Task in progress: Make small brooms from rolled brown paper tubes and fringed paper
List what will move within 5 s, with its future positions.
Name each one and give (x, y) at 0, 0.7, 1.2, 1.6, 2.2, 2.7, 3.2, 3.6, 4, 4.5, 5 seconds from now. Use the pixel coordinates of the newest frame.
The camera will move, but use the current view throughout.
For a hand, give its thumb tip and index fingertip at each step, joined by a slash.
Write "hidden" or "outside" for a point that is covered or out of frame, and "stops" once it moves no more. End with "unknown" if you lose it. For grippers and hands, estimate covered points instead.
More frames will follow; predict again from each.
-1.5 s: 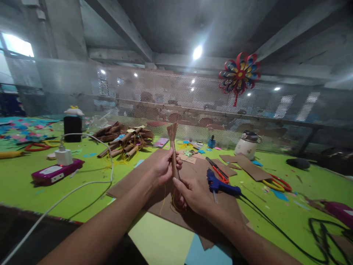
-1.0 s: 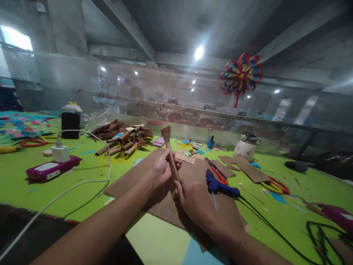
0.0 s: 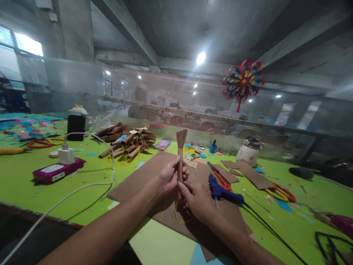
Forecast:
brown paper broom with yellow string: (180, 166) (183, 176) (183, 173) (181, 171) (186, 169) (179, 167) (181, 161) (188, 175) (199, 168) (176, 183) (168, 181)
left hand: (180, 157)/(184, 163) (188, 163)/(192, 167) (188, 164)/(194, 165) unknown
right hand: (180, 184)/(182, 197) (187, 177)/(187, 161) (182, 183)/(185, 163) (179, 187)/(178, 169) (192, 170)/(185, 167) (182, 187)/(174, 193) (204, 179)/(201, 187) (215, 188)/(212, 198) (218, 179)/(215, 190) (205, 190)/(203, 203) (230, 178)/(233, 187)

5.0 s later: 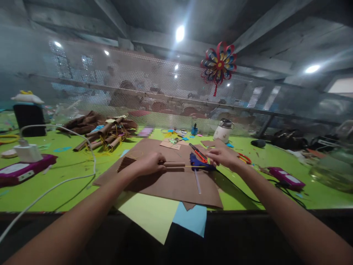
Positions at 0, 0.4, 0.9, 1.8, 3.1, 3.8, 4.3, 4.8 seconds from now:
left hand: (166, 169)/(165, 167) (167, 167)/(164, 168) (167, 167)/(165, 168) (165, 172)/(165, 170) (168, 170)/(165, 171) (167, 167)/(163, 170) (165, 155)/(160, 161) (159, 152)/(160, 154)
right hand: (204, 154)/(207, 161) (181, 190)/(184, 190) (161, 195)/(163, 190) (210, 157)/(209, 160) (225, 148)/(222, 150) (217, 151)/(216, 155) stops

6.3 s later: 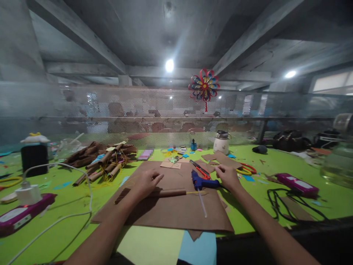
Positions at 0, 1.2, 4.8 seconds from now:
brown paper broom with yellow string: (152, 194) (152, 194) (164, 184)
left hand: (163, 175)/(159, 182) (164, 177)/(159, 184) (160, 188)/(164, 188)
right hand: (215, 167)/(216, 175) (215, 166)/(217, 175) (191, 209)/(190, 204)

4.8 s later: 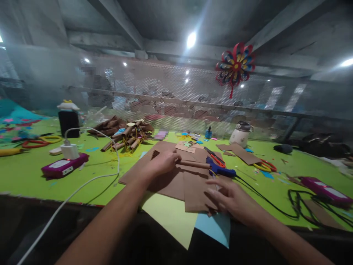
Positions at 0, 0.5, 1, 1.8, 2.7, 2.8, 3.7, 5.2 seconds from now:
brown paper broom with yellow string: (181, 162) (182, 146) (199, 142) (202, 143) (211, 141) (209, 138) (223, 130) (201, 159)
brown paper strip: (199, 193) (196, 193) (196, 193) (196, 193) (205, 181) (168, 145) (204, 159) (206, 163)
left hand: (176, 165)/(179, 165) (173, 147)/(180, 134) (171, 124)/(170, 123) (190, 139)/(185, 135) (211, 180)/(219, 175) (182, 146)/(185, 139) (223, 158)/(226, 155) (203, 166)/(209, 168)
right hand: (209, 188)/(205, 184) (195, 158)/(191, 156) (202, 153)/(199, 153) (203, 151)/(201, 149) (209, 145)/(208, 149) (208, 146)/(206, 149) (217, 141)/(212, 137) (220, 177)/(221, 180)

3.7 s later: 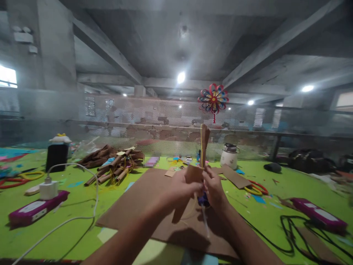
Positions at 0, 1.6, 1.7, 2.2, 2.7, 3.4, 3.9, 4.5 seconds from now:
brown paper broom with yellow string: (204, 158) (179, 191) (178, 194) (184, 183) (183, 193) (187, 194) (170, 217) (175, 219)
brown paper strip: (188, 189) (188, 194) (184, 196) (155, 208) (180, 227) (182, 235) (185, 231) (190, 211)
left hand: (202, 188)/(205, 185) (183, 198)/(186, 200) (178, 198)/(183, 202) (166, 194)/(167, 191) (182, 205)/(179, 197) (190, 253)/(185, 229) (181, 229)/(189, 214) (180, 220)/(182, 223)
right hand: (200, 169)/(196, 165) (198, 210)/(201, 213) (196, 215)/(200, 215) (190, 194)/(190, 200) (192, 198)/(194, 210) (194, 202)/(202, 213) (185, 219)/(187, 226) (207, 206)/(210, 208)

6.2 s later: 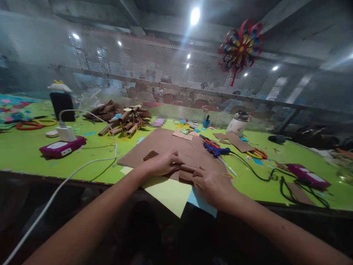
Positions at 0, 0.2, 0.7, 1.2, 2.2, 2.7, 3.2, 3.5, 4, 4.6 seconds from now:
brown paper strip: (187, 172) (187, 172) (187, 170) (186, 162) (187, 165) stops
left hand: (182, 167)/(183, 170) (182, 167)/(183, 170) (180, 167)/(181, 170) (180, 168)/(176, 173) (187, 168)/(184, 171) (185, 169)/(182, 171) unknown
right hand: (197, 181)/(189, 186) (198, 182)/(195, 190) (199, 175)/(194, 178) (194, 162)/(195, 169) (193, 168)/(190, 168) (191, 171)/(193, 175) (193, 169)/(195, 171) (193, 168)/(197, 172) (193, 168)/(199, 170) (193, 170)/(193, 169)

